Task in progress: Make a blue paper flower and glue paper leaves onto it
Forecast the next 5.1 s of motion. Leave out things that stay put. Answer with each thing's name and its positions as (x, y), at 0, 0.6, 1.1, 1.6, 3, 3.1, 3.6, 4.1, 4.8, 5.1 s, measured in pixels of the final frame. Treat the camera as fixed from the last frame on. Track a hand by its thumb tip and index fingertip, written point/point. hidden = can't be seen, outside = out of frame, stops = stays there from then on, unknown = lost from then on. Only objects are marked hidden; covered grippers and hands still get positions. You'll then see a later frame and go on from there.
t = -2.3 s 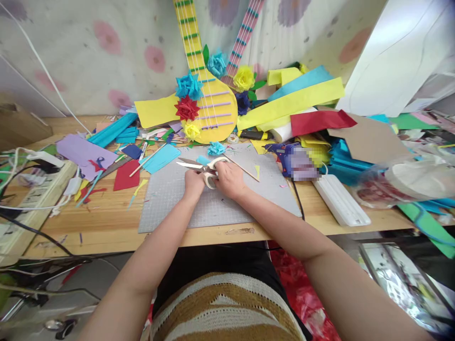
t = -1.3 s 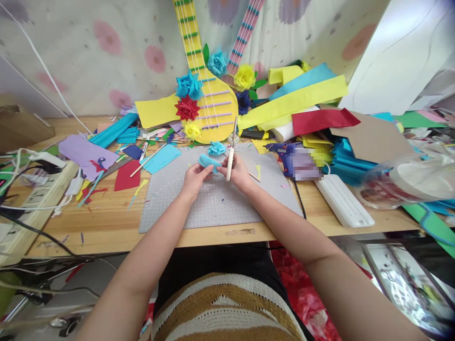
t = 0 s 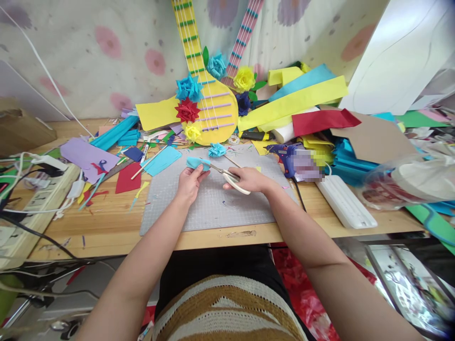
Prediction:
white-handled scissors: (226, 175) (227, 175) (230, 177) (233, 177) (231, 179) (231, 179) (231, 178) (232, 176) (226, 162) (234, 157)
folded blue paper piece: (197, 164) (199, 165) (199, 166) (201, 168) (207, 173) (207, 173) (206, 172) (201, 167) stops
left hand: (204, 165)/(202, 166) (205, 166)/(203, 167) (207, 167)/(203, 170) (209, 170)/(205, 171) (215, 177)/(215, 175) (215, 177)/(214, 176) (215, 177)/(215, 176) (207, 172)/(207, 173) (216, 176)/(213, 174) (208, 167)/(208, 160)
right hand: (222, 187)/(231, 182) (222, 187)/(232, 183) (227, 187)/(236, 183) (232, 187)/(238, 184) (228, 190)/(238, 185) (228, 189)/(238, 186) (229, 188)/(238, 186) (231, 185)/(241, 177) (214, 180)/(224, 171) (223, 173)/(231, 164)

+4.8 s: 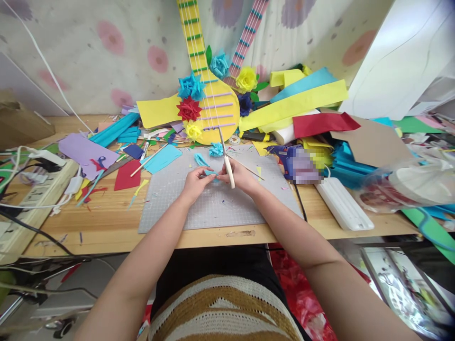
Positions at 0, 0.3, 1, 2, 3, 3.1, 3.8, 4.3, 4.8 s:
white-handled scissors: (227, 161) (235, 157) (260, 144) (246, 156) (236, 161) (235, 161) (236, 161) (237, 163) (258, 163)
blue paper flower: (216, 150) (216, 150) (216, 150) (222, 151) (199, 175) (204, 174) (205, 178) stops
folded blue paper piece: (204, 166) (202, 165) (160, 181) (156, 186) stops
left hand: (217, 175)/(214, 173) (209, 166)/(209, 160) (169, 177)/(170, 177) (219, 140)/(207, 135) (198, 168)/(195, 156) (207, 167)/(206, 159) (214, 165)/(211, 161) (218, 166)/(217, 164) (218, 165)/(215, 166)
right hand: (215, 179)/(224, 171) (224, 173)/(231, 164) (254, 159)/(258, 153) (243, 173)/(245, 165) (233, 174)/(235, 167) (231, 176)/(232, 168) (238, 170)/(244, 165) (240, 168)/(244, 163) (279, 156)/(288, 160)

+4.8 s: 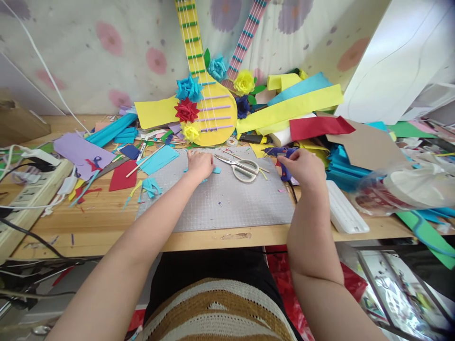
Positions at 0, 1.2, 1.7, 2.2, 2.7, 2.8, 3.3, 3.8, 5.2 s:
dark blue glue gun: (284, 157) (278, 138) (244, 149) (241, 149) (239, 151) stops
left hand: (215, 166)/(212, 167) (212, 163)/(209, 164) (213, 170)/(210, 168) (212, 165)/(210, 165) (217, 170)/(213, 166) (216, 173)/(212, 167) (213, 166)/(213, 169) (214, 165)/(218, 160) (216, 170)/(218, 164)
right hand: (275, 158)/(284, 162) (275, 154)/(285, 150) (234, 157)/(240, 154) (230, 155)/(235, 153) (228, 157)/(233, 157) (228, 159)/(232, 158) (227, 159)/(233, 158) (229, 158)/(234, 158) (226, 162)/(232, 159)

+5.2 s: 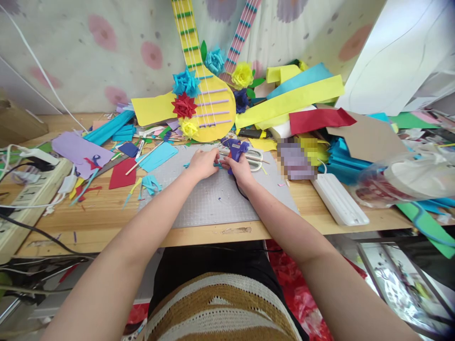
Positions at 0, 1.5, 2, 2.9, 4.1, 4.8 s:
left hand: (216, 166)/(218, 160) (215, 165)/(216, 160) (213, 163)/(216, 159) (216, 164)/(215, 162) (214, 166)/(214, 162) (201, 149)/(199, 145)

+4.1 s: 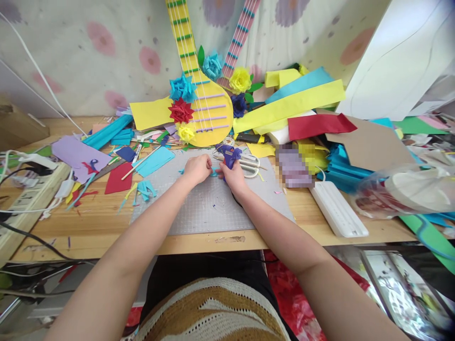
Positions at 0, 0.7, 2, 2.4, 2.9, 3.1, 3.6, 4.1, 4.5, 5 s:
dark blue glue gun: (229, 154) (232, 154) (222, 155) (222, 154) (226, 152) (225, 156) (217, 165) stops
blue paper leaf: hidden hidden hidden (196, 171) (178, 169) stops
left hand: (210, 171)/(211, 167) (197, 155)/(195, 151) (206, 175)/(200, 166) (205, 174)/(201, 171) (189, 168)/(185, 167) (181, 165)/(179, 165) (184, 166)/(183, 166) stops
right hand: (220, 163)/(225, 160) (222, 164)/(227, 160) (210, 175)/(216, 164) (209, 174)/(215, 164) (215, 166)/(220, 161) (217, 164)/(220, 166) (212, 172)/(212, 168) stops

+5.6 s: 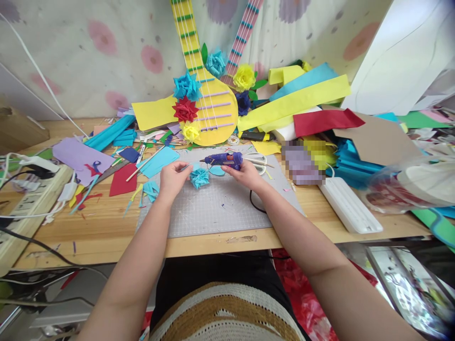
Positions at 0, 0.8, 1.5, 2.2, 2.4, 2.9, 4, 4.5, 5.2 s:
dark blue glue gun: (226, 159) (227, 158) (242, 148) stops
blue paper leaf: (186, 167) (191, 166) (187, 176) (189, 171) (188, 172) (188, 172) (189, 172) (189, 172) (187, 176)
left hand: (192, 166)/(191, 168) (192, 165)/(190, 165) (190, 174)/(192, 174) (194, 173)/(188, 165) (195, 175)/(184, 161) (195, 174)/(183, 162) (194, 173)/(180, 160) (198, 173)/(183, 159) (197, 186)/(195, 157)
right hand: (222, 168)/(221, 164) (223, 165)/(224, 164) (235, 149)/(241, 159) (234, 150)/(240, 160) stops

